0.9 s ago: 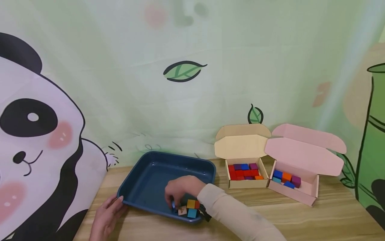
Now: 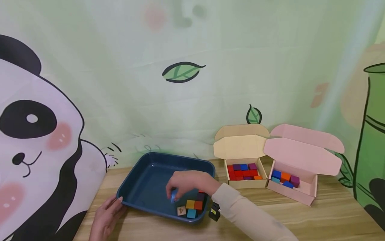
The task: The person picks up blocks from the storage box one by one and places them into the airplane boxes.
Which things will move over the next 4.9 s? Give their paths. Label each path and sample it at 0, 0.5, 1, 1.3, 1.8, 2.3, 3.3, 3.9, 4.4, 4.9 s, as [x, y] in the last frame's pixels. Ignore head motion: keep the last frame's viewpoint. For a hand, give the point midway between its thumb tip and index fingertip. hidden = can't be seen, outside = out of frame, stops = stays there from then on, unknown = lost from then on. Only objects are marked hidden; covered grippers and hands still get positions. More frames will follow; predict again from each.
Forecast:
light blue block: [174, 196] [180, 191] [186, 190] [194, 186] [217, 180] [243, 174] [274, 181] [294, 186] stops
right hand: [171, 194] [177, 190] [183, 188] [190, 185] [211, 178] [236, 173] unknown

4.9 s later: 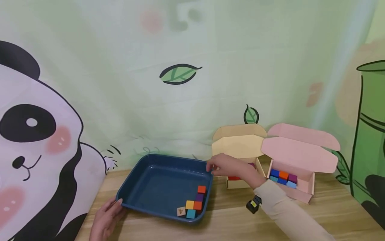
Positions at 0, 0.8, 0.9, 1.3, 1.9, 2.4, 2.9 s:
orange block: [202, 189] [200, 189] [200, 190] [201, 190] [198, 186] [199, 176] [207, 171]
right hand: [207, 169] [194, 182] [193, 180] [193, 180] [194, 180] [195, 172] [202, 168]

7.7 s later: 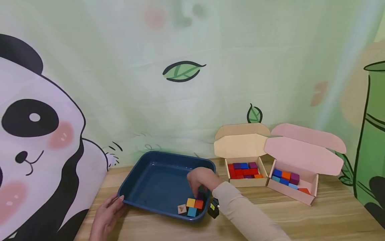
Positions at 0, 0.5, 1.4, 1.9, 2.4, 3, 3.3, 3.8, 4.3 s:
dark purple block: [200, 196] [200, 195] [191, 183] [195, 173] [198, 174] [221, 170] [239, 170] [271, 172] [298, 172]
right hand: [193, 189] [194, 190] [185, 177] [189, 171] [193, 169] [215, 164] [231, 165] [259, 167] [284, 168]

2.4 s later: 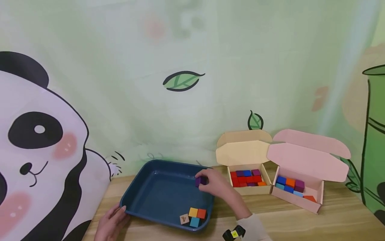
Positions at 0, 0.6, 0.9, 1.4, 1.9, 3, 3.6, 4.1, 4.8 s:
dark purple block: [200, 181] [223, 177] [241, 177] [275, 179] [302, 178] [304, 179] [299, 183] [299, 189] [299, 189]
right hand: [195, 177] [217, 172] [233, 172] [263, 174] [288, 174] [290, 177] [285, 179] [285, 176] [224, 178]

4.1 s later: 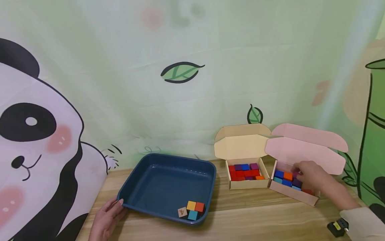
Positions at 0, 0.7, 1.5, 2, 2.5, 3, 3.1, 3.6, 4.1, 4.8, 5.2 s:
yellow block: [191, 206] [191, 206] [191, 206] [191, 206] [192, 206] [190, 200] [192, 196] [211, 180] [226, 176] [256, 167] [283, 165]
right hand: [283, 171] [223, 173] [184, 200] [188, 202] [190, 203] [189, 197] [190, 193] [207, 178] [220, 174] [247, 166] [270, 166]

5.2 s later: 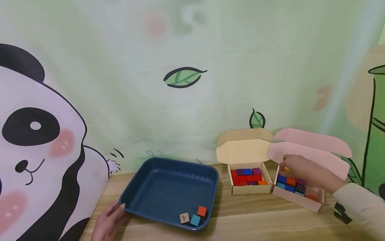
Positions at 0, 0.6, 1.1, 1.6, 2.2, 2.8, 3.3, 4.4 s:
yellow block: [286, 170] [288, 173] hidden hidden [292, 179] stops
wooden block with number 4: [185, 218] [185, 218] [185, 218] [185, 218] [185, 218] [185, 218] [183, 218] [185, 184]
right hand: [273, 170] [275, 172] [273, 173] [278, 174] [257, 159] [182, 194] [179, 213] [182, 181]

